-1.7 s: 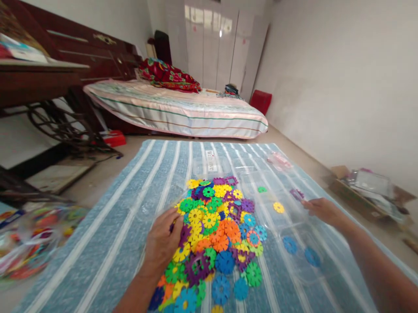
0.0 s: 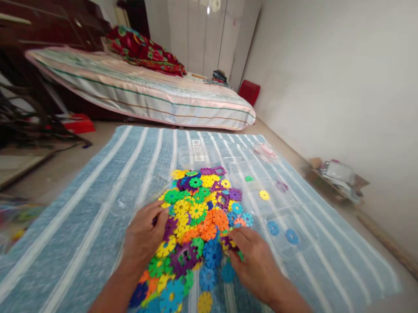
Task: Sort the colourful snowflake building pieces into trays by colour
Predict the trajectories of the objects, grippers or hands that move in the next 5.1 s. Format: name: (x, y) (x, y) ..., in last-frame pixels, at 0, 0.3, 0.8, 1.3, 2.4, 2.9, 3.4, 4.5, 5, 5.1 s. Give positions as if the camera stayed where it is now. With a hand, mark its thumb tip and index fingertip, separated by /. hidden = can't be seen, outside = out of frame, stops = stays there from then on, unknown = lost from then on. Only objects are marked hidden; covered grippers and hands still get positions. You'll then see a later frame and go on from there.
purple square building piece: (229, 243) (286, 183) (290, 193) stops
small orange snowflake piece: (240, 223) (240, 223) (241, 221) hidden (231, 237) (234, 219) (229, 160) stops
orange snowflake piece: (219, 220) (219, 220) (219, 220) (219, 220) (219, 220) (219, 220) (219, 220) (222, 220) (233, 166) (236, 150)
right hand: (234, 247)/(226, 243) (285, 186)/(285, 180) (248, 227)/(242, 224) (233, 252)/(231, 242) (238, 238)/(229, 242) (237, 212)/(232, 219) unknown

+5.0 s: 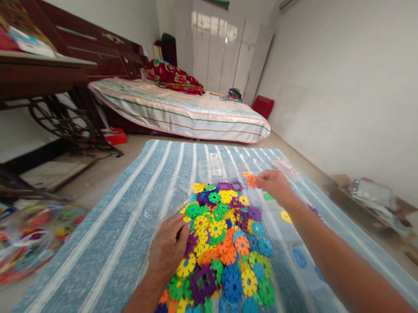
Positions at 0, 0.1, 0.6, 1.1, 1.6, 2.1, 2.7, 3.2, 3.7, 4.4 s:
orange snowflake piece: (252, 181) (255, 164) (258, 175) stops
light blue snowflake piece: (257, 229) (257, 229) (257, 229) (257, 229) (258, 226) (234, 198) (212, 173) stops
right hand: (254, 181)/(257, 187) (256, 167)/(257, 172) (242, 228)/(240, 233) (246, 256)/(240, 245) (255, 242)/(247, 233) (256, 233)/(246, 230) (241, 191)/(237, 196) (260, 267)/(252, 270) (254, 230)/(247, 226) unknown

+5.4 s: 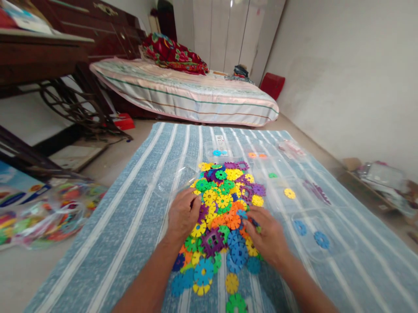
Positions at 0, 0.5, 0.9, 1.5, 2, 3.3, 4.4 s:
purple square building piece: (212, 242) (212, 242) (212, 242) (212, 242) (212, 242) (320, 183) (325, 191)
orange snowflake piece: (233, 221) (233, 221) (232, 214) (247, 182) (257, 153) stops
right hand: (246, 221)/(243, 217) (242, 230)/(240, 224) (230, 216)/(230, 210) (252, 176)/(252, 181) (248, 192)/(246, 197) (328, 179)/(327, 180) (219, 242)/(221, 229)

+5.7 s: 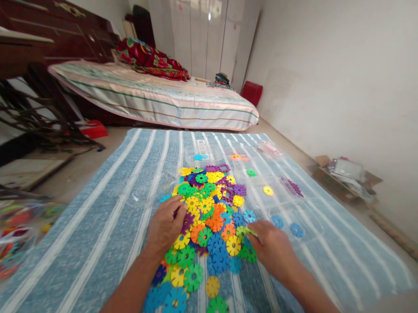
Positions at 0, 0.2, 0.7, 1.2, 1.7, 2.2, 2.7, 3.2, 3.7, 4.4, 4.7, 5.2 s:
light blue snowflake piece: (249, 216) (249, 216) (249, 216) (249, 216) (249, 216) (249, 216) (249, 216) (249, 216) (249, 216) (249, 214) (230, 190) (205, 158)
green snowflake piece: (250, 252) (251, 250) (252, 251) (260, 234) (258, 227) (248, 174) stops
yellow snowflake piece: (233, 245) (233, 245) (233, 245) (233, 245) (233, 245) (233, 245) (233, 245) (266, 198) (264, 193) stops
right hand: (251, 233)/(247, 235) (250, 256)/(251, 249) (252, 256)/(251, 259) (268, 238)/(265, 246) (264, 222)/(265, 235) (251, 196)/(249, 201) (236, 248)/(233, 237) (266, 210)/(265, 206) (253, 244)/(246, 244) (252, 224)/(246, 227) (245, 216)/(242, 223) (219, 157)/(220, 164)

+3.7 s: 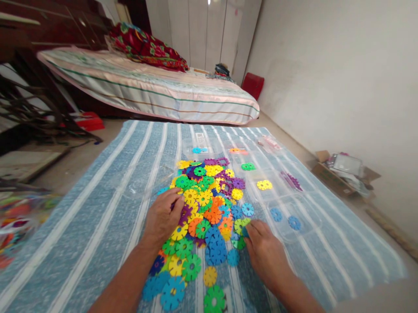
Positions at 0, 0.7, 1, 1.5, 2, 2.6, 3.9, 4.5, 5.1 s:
light blue snowflake piece: (248, 210) (247, 207) (228, 185) (203, 153) stops
lime green snowflake piece: (240, 227) (240, 227) (240, 227) (240, 227) (240, 227) (240, 227) (242, 229) (236, 252) (251, 232)
dark blue snowflake piece: (157, 264) (157, 264) (157, 264) (157, 264) (157, 264) (157, 264) (157, 264) (157, 264) (148, 260)
left hand: (182, 199)/(184, 200) (182, 199)/(184, 201) (180, 199)/(183, 202) (180, 200)/(184, 202) (181, 200)/(185, 202) (181, 200)/(184, 204) (181, 200)/(184, 202) (187, 199)/(191, 203) (145, 240)/(151, 236)
right hand: (250, 236)/(243, 236) (249, 217)/(243, 220) (243, 209)/(239, 216) (217, 149)/(218, 157) (248, 214)/(241, 212) (250, 214)/(246, 215) (238, 225)/(232, 221) (229, 252)/(228, 240) outside

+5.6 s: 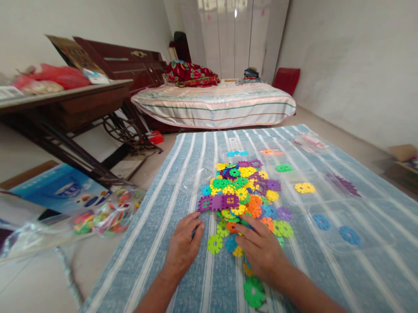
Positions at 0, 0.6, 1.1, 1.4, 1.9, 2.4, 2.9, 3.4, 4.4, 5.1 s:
dark blue snowflake piece: (195, 231) (229, 229) hidden hidden hidden hidden hidden hidden hidden (191, 190)
left hand: (201, 225)/(204, 226) (231, 240)/(233, 235) (231, 244)/(234, 234) (232, 243)/(233, 239) (232, 244)/(234, 242) (233, 243)/(234, 229) (230, 247)/(237, 242) (227, 243)/(231, 240) (219, 244)/(227, 243) (189, 185)/(189, 190)
right hand: (246, 243)/(234, 240) (258, 227)/(252, 223) (257, 227)/(252, 224) (258, 227)/(252, 225) (258, 228)/(252, 226) (258, 228)/(252, 227) (257, 230)/(252, 228) (257, 230)/(251, 229) (253, 210)/(248, 208) (255, 206)/(252, 206)

